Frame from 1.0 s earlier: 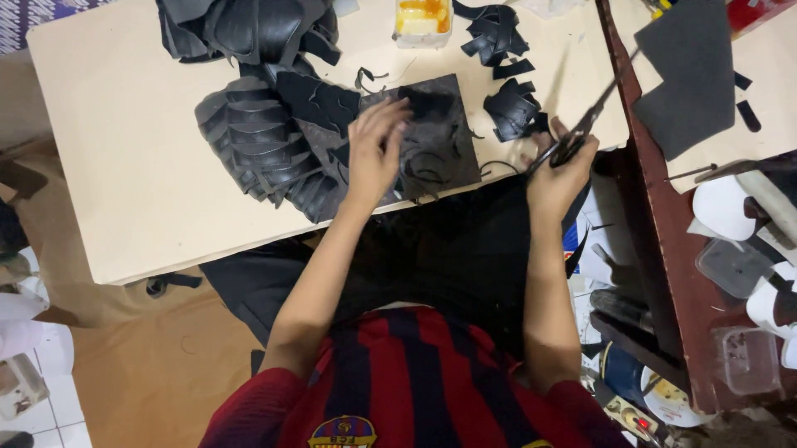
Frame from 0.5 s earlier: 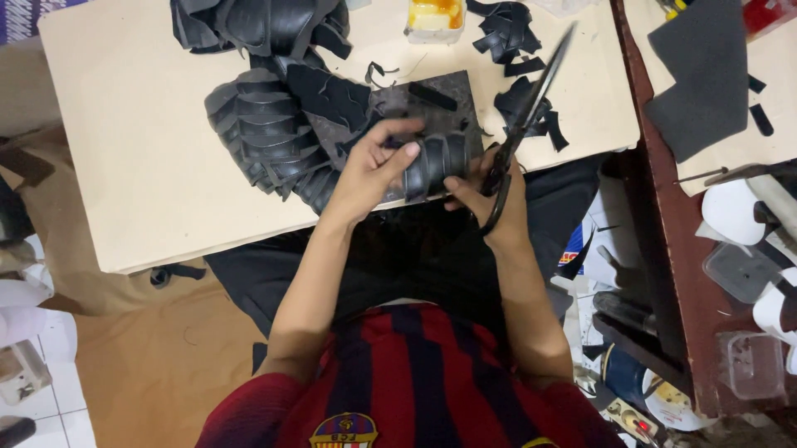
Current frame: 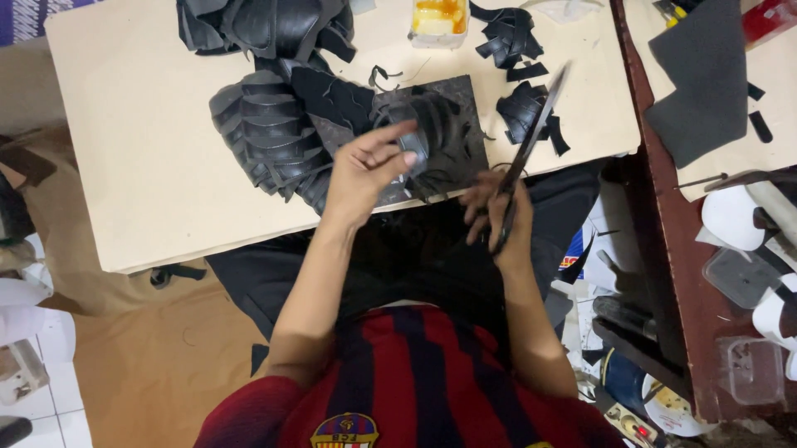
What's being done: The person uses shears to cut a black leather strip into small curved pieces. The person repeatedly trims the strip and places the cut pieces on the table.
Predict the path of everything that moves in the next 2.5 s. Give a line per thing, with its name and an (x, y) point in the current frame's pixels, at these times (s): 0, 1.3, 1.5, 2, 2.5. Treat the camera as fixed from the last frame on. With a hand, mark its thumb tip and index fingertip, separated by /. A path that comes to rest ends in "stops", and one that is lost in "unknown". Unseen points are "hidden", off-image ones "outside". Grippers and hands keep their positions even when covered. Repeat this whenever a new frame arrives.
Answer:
black metal shears: (519, 162) (451, 226) (450, 226) (444, 215) (445, 214)
black leather strip: (421, 137) (439, 154) (440, 154) (434, 158) (430, 162)
left hand: (415, 161)/(409, 127) (431, 189)/(426, 138) (436, 188)/(430, 133) (432, 168)/(425, 143) (436, 172)/(429, 146)
right hand: (499, 190)/(482, 176) (473, 263)/(430, 251) (467, 267)/(432, 256) (452, 248)/(422, 249) (461, 242)/(424, 253)

